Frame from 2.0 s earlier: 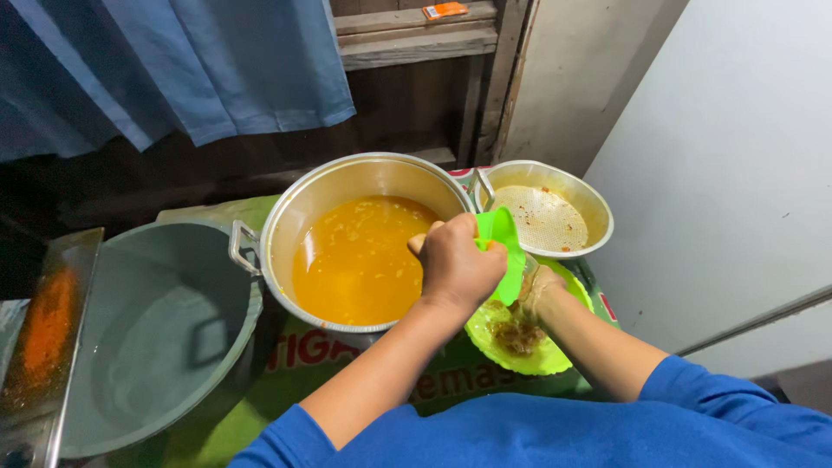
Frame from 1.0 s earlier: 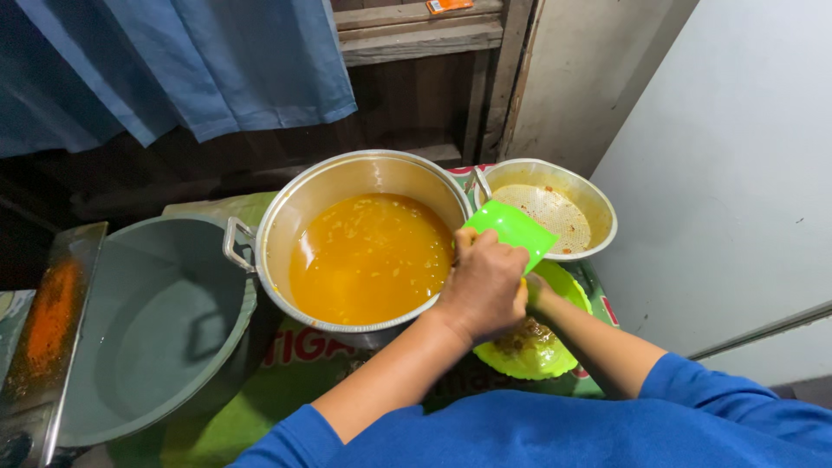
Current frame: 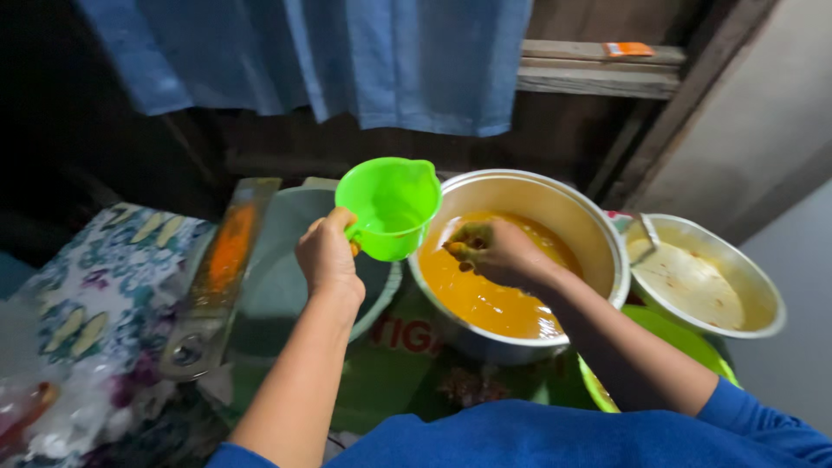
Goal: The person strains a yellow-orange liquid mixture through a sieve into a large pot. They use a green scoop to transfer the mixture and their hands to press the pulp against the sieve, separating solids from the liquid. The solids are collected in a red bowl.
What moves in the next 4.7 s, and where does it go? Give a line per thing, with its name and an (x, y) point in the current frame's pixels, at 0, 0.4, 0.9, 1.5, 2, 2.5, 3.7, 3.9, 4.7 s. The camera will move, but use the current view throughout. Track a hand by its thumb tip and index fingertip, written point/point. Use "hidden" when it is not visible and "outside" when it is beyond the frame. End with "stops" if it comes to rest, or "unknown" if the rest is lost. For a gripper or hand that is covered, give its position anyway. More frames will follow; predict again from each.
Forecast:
green plastic scoop: (389, 207) (300, 275) (298, 295) (313, 303) (344, 225) (510, 220) (658, 233) (668, 238) (615, 229)
round metal sieve: (695, 277) (695, 277) (695, 277) (695, 277) (695, 277) (695, 277) (695, 277) (695, 277) (723, 206)
left hand: (346, 211)/(349, 224) (309, 281)/(293, 287) (311, 327)/(309, 323) (282, 294)/(285, 301) (299, 207)/(299, 218) (468, 194)/(467, 206) (679, 276)/(674, 266) (677, 288)/(677, 280) (569, 217)/(561, 235)
right hand: (454, 252)/(451, 254) (374, 284)/(372, 276) (357, 303)/(345, 295) (360, 244)/(364, 241) (460, 184)/(443, 198) (632, 201)/(606, 214) (583, 287)/(571, 282) (619, 266)/(613, 268) (700, 259)/(713, 253)

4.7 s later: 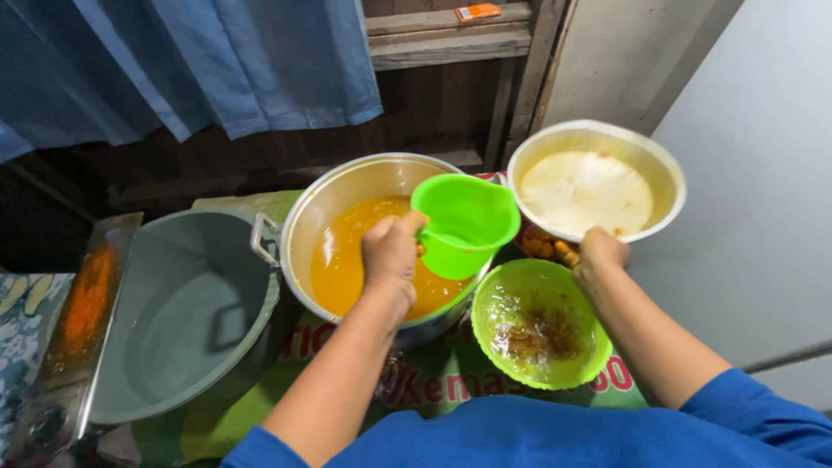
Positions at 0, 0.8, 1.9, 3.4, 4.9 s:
green plastic scoop: (463, 224) (213, 241) (173, 348) stops
round metal sieve: (594, 183) (399, 193) (366, 228) (392, 251) (398, 257)
brown tamarind pulp: (537, 338) (537, 338) hidden (515, 331) (516, 337)
left hand: (421, 216)/(415, 235) (165, 266)/(177, 278) (209, 357)/(167, 378) (368, 300)/(368, 294) (366, 304)/(373, 301)
right hand: (593, 235)/(608, 227) (450, 240)/(443, 246) (423, 261)/(418, 274) (505, 352)/(508, 342) (499, 363)/(503, 336)

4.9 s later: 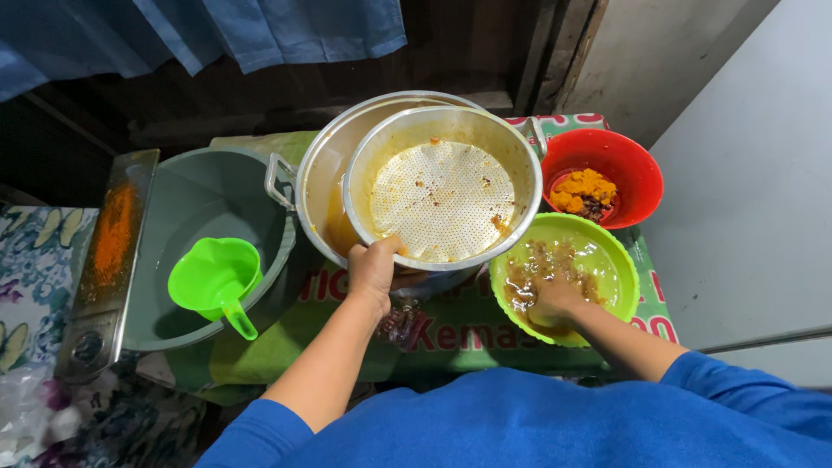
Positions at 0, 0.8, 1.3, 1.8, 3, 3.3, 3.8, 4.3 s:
right hand: (531, 308)/(536, 281) (538, 275)/(524, 255) (531, 302)/(547, 266) (535, 308)/(532, 302) (542, 314)/(548, 301) (530, 307)/(536, 303) (539, 279)/(540, 277) (517, 290)/(521, 242)

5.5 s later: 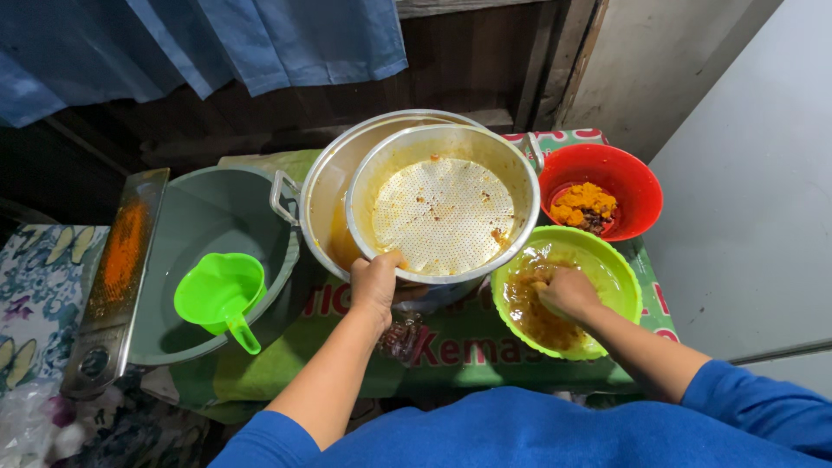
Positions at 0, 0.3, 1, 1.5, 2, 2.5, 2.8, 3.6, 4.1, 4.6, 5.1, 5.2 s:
right hand: (541, 287)/(541, 286) (534, 315)/(531, 270) (551, 318)/(551, 318) (550, 275)/(532, 276) (561, 292)/(558, 284) (562, 320)/(554, 306) (543, 302)/(545, 311) (544, 289)/(539, 288) (552, 288)/(559, 279) (592, 212)/(602, 202) (554, 315)/(543, 281) (552, 325)/(543, 296)

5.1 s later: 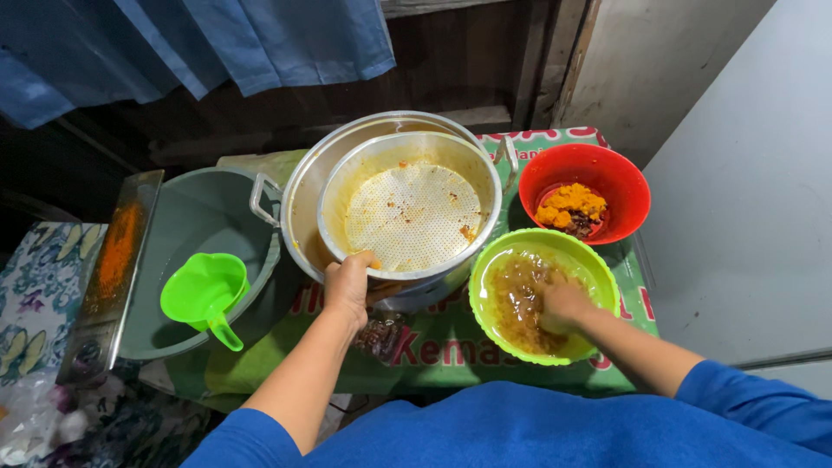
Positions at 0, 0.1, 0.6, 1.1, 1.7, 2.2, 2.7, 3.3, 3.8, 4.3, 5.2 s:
round metal sieve: (410, 207) (411, 206) (410, 208) (416, 209) (422, 212) stops
right hand: (541, 315)/(532, 281) (539, 325)/(532, 296) (524, 306)/(512, 309) (537, 295)/(530, 287) (540, 300)/(537, 289) (553, 307)/(541, 298) (552, 291)/(545, 275) (627, 198)/(623, 186) (570, 237)/(566, 235) (531, 331)/(526, 315) (540, 313)/(532, 300)

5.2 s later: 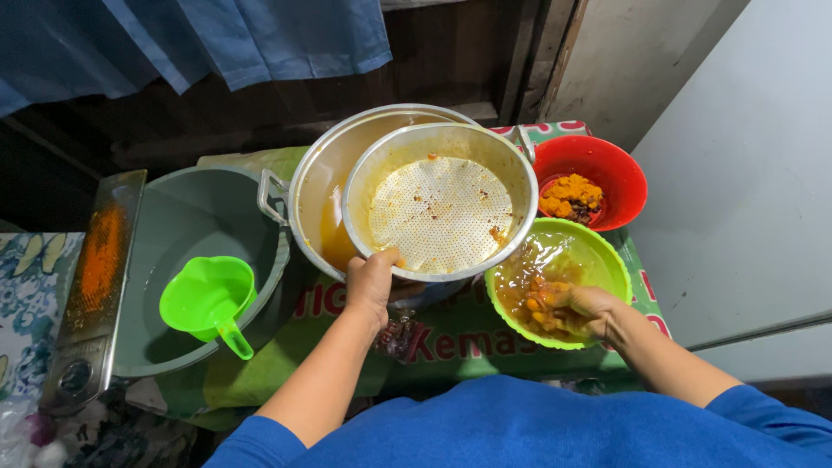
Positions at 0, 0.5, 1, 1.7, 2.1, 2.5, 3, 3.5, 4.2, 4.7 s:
right hand: (547, 300)/(538, 288) (556, 285)/(538, 273) (514, 291)/(515, 264) (529, 318)/(517, 312) (540, 290)/(527, 287) (537, 295)/(538, 284) (564, 307)/(556, 303) (552, 287)/(551, 280) (602, 195)/(603, 185) (615, 174)/(617, 171)

